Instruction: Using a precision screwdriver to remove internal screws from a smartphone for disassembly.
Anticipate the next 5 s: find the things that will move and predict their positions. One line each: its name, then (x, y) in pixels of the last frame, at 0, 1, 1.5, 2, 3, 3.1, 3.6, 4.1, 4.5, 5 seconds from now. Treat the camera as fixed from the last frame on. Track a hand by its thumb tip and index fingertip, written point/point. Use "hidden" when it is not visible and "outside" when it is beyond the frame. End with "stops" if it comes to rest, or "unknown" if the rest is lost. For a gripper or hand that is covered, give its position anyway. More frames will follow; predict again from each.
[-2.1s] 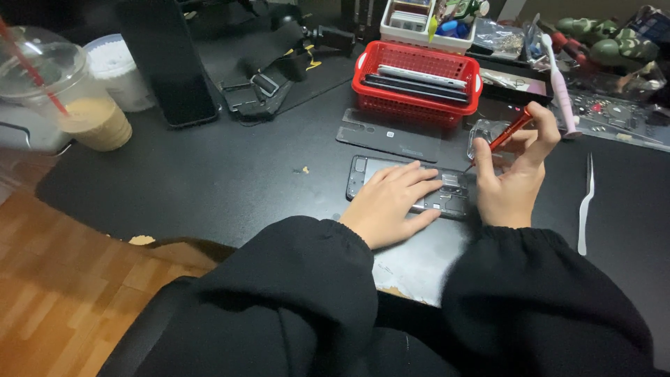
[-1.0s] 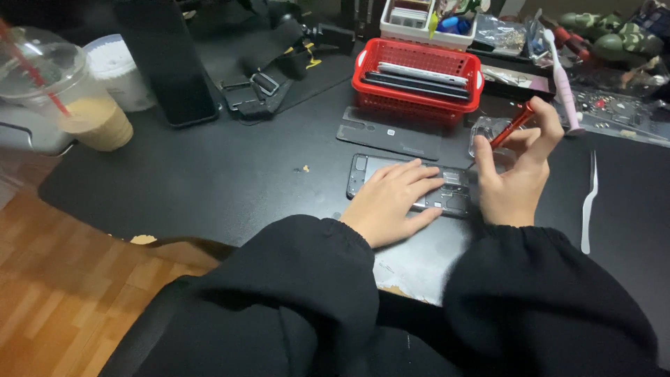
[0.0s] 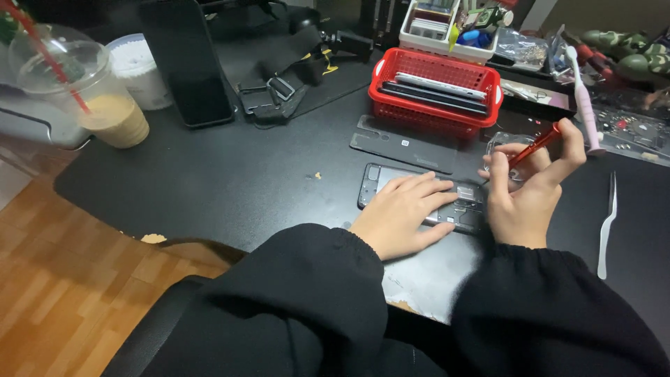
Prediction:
right hand: (502, 152)/(554, 126) (517, 160)/(554, 117) (509, 155)/(551, 120) (520, 158)/(561, 119) (519, 159)/(564, 118) (507, 153)/(555, 122) (518, 156)/(568, 119) (523, 155)/(576, 123) (526, 153)/(581, 122) (498, 152)/(554, 125)

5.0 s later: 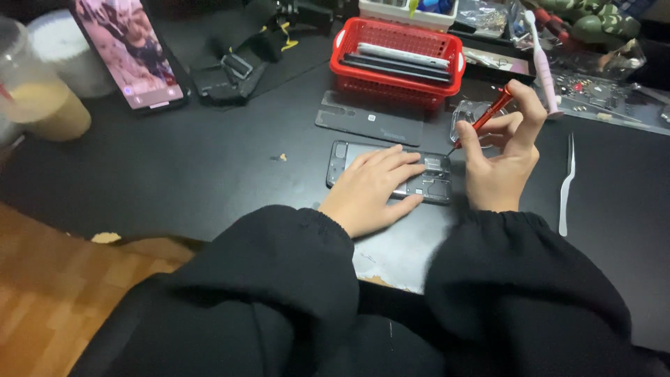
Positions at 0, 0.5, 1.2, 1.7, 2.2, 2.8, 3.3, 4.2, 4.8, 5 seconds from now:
right hand: (460, 120)/(511, 88) (468, 125)/(511, 90) (479, 128)/(513, 84) (464, 119)/(509, 81) (459, 122)/(510, 82) (472, 127)/(514, 81) (478, 123)/(528, 83) (482, 129)/(517, 84) (467, 130)/(509, 85) (458, 127)/(506, 86)

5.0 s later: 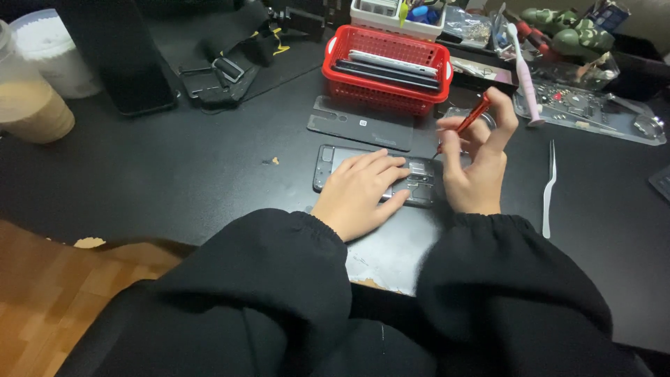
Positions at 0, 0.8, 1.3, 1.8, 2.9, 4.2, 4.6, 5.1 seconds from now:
right hand: (447, 131)/(493, 91) (449, 134)/(486, 89) (450, 130)/(498, 94) (442, 132)/(489, 91) (448, 132)/(494, 86) (443, 130)/(490, 95) (446, 129)/(487, 88) (457, 133)/(508, 84)

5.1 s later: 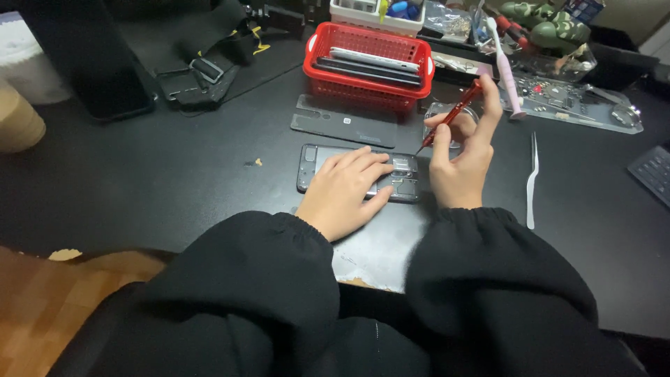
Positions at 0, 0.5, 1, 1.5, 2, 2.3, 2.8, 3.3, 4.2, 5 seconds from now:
right hand: (440, 127)/(487, 75) (447, 126)/(484, 79) (437, 127)/(468, 86) (432, 127)/(473, 81) (429, 124)/(465, 85) (438, 127)/(475, 83) (432, 121)/(464, 81) (429, 124)/(470, 89) (446, 123)/(480, 86) (446, 123)/(477, 86)

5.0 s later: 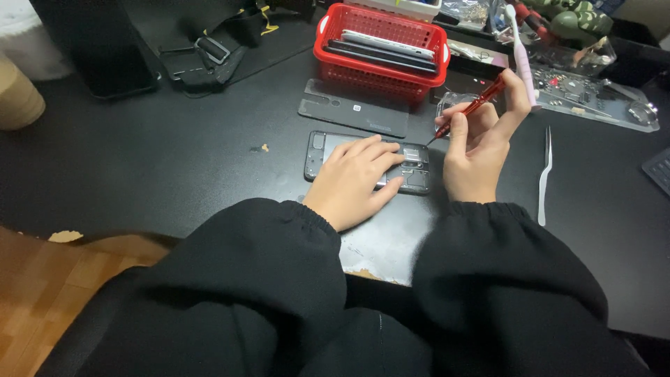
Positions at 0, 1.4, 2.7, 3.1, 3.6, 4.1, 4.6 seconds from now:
right hand: (463, 113)/(500, 75) (450, 113)/(495, 76) (446, 114)/(492, 74) (443, 115)/(494, 71) (455, 114)/(494, 71) (450, 112)/(495, 78) (441, 116)/(488, 73)

